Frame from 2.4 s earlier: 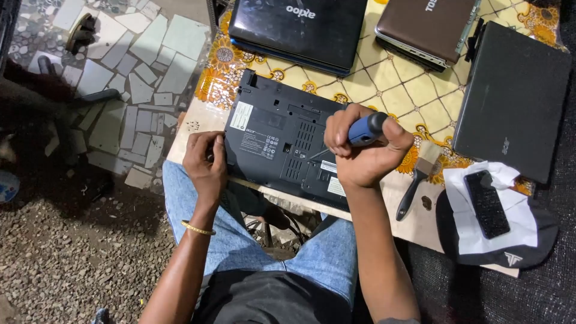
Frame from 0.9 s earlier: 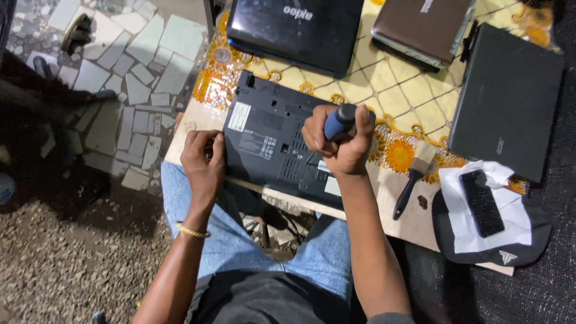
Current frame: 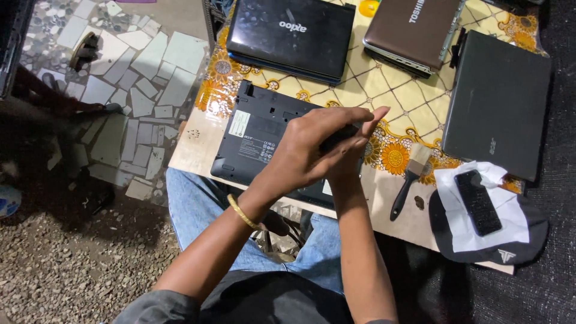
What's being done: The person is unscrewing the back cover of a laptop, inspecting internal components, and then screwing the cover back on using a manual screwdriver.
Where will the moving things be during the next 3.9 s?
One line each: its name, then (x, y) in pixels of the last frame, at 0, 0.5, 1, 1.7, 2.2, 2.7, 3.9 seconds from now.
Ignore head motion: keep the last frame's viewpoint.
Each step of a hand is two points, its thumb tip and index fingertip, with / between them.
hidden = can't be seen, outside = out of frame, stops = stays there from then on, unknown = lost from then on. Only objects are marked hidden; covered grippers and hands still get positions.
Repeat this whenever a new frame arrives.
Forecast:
blue and black screwdriver: (335, 140) (344, 142) (351, 144) (335, 142) (266, 140) (282, 175) (300, 142)
left hand: (362, 141)/(371, 115) (352, 130)/(378, 102) (380, 162)/(383, 133) (352, 150)/(352, 130) (254, 116)/(258, 108) (285, 181)/(270, 174) (303, 116)/(311, 142)
right hand: (344, 144)/(296, 167) (331, 163)/(306, 170) (335, 174)/(319, 174) (309, 161)/(303, 154) (350, 155)/(336, 143) (325, 161)/(316, 156) (332, 160)/(325, 163)

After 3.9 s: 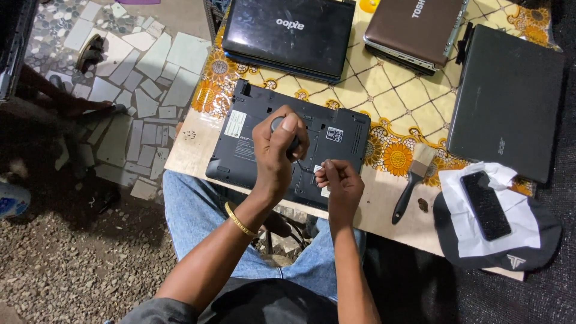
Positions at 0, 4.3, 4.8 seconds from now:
left hand: (293, 117)/(303, 144) (299, 126)/(310, 107) (296, 138)/(321, 122)

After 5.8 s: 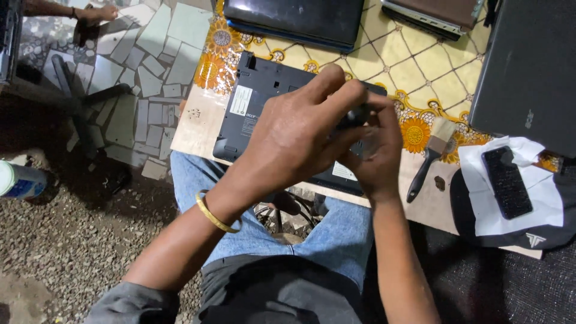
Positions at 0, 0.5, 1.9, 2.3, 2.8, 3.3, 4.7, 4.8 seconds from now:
blue and black screwdriver: (352, 119) (343, 135) (351, 120) (335, 100) (349, 131) (322, 113) (333, 123) (334, 131)
left hand: (369, 126)/(360, 101) (366, 126)/(335, 128) (375, 111)/(341, 109) (364, 92)/(327, 87) (370, 123)/(381, 99) (351, 117)/(339, 92) (356, 156)/(340, 109) (351, 150)/(347, 111)
right hand: (331, 136)/(355, 101) (347, 133)/(345, 130) (353, 132)/(360, 130) (336, 129)/(342, 123) (338, 147)/(338, 127) (318, 141)/(323, 125) (339, 156)/(323, 85) (327, 154)/(320, 84)

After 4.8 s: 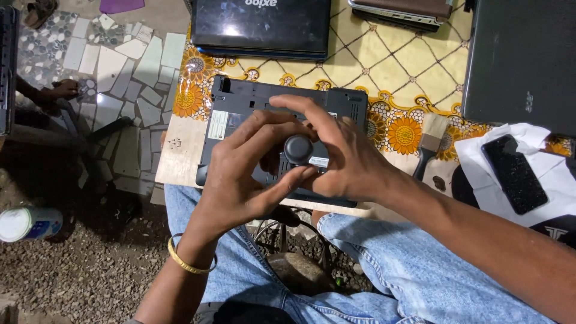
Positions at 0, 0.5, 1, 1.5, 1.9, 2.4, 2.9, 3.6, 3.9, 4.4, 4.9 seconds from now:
blue and black screwdriver: (297, 150) (292, 145) (297, 129) (302, 121) (317, 116) (312, 109) (313, 105) (301, 109) (305, 109) (301, 118) (304, 113)
left hand: (312, 170)/(303, 129) (306, 162)/(302, 125) (320, 143)/(304, 112) (328, 134)/(311, 107) (346, 123)/(334, 83) (352, 122)/(313, 92) (329, 121)/(319, 87) (329, 136)/(307, 92) (328, 137)/(305, 97) (328, 131)/(302, 101) (323, 131)/(307, 101)
right hand: (298, 173)/(279, 102) (296, 171)/(277, 103) (302, 157)/(302, 137) (305, 148)/(303, 133) (310, 133)/(329, 102) (298, 136)/(320, 89) (303, 132)/(317, 63) (301, 137)/(305, 57) (302, 139)/(309, 56) (297, 140)/(316, 57) (309, 147)/(316, 51)

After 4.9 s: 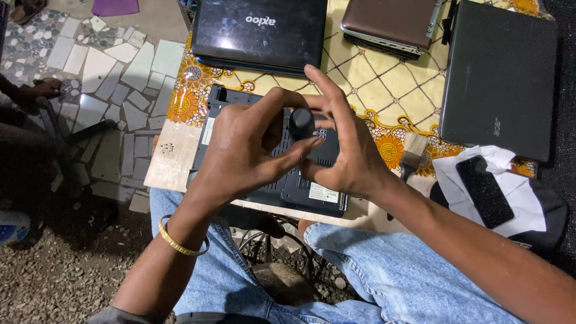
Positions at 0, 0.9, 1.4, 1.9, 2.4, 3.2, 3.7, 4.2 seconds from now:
blue and black screwdriver: (301, 125) (306, 128) (303, 120) (312, 123) (294, 133) (298, 123) (302, 115) (304, 118)
left hand: (318, 142)/(305, 114) (316, 146)/(303, 122) (316, 141)/(298, 113) (318, 145)/(304, 113) (323, 150)/(294, 121) (315, 138)/(294, 116) (322, 129)/(300, 107) (323, 130)/(302, 108)
right hand: (303, 156)/(314, 71) (291, 156)/(314, 77) (306, 155)/(313, 77) (298, 150)/(308, 81) (294, 157)/(303, 88) (294, 146)/(296, 103) (307, 134)/(303, 94) (306, 134)/(304, 97)

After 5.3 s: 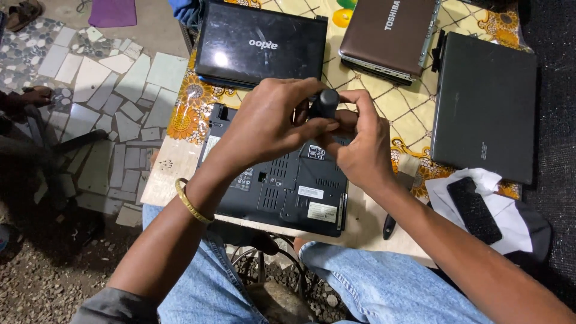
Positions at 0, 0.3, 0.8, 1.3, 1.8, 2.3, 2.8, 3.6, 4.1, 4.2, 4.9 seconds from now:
blue and black screwdriver: (323, 106) (316, 102) (324, 103) (314, 111) (319, 106) (315, 110) (335, 108) (312, 114) (308, 113) (309, 114) (278, 158)
left hand: (336, 124)/(323, 110) (344, 111)/(306, 99) (346, 129)/(319, 91) (336, 127)/(323, 102) (333, 125)/(318, 101) (336, 126)/(314, 104) (334, 126)/(316, 104) (329, 131)/(308, 103) (330, 130)/(307, 105) (329, 133)/(309, 104) (297, 177)/(276, 160)
right hand: (315, 132)/(334, 101) (317, 125)/(343, 100) (312, 133)/(335, 82) (297, 135)/(337, 65) (303, 138)/(333, 67) (310, 134)/(333, 70) (305, 129)/(329, 78) (304, 132)/(335, 70) (301, 138)/(325, 71) (295, 143)/(321, 74) (277, 190)/(280, 188)

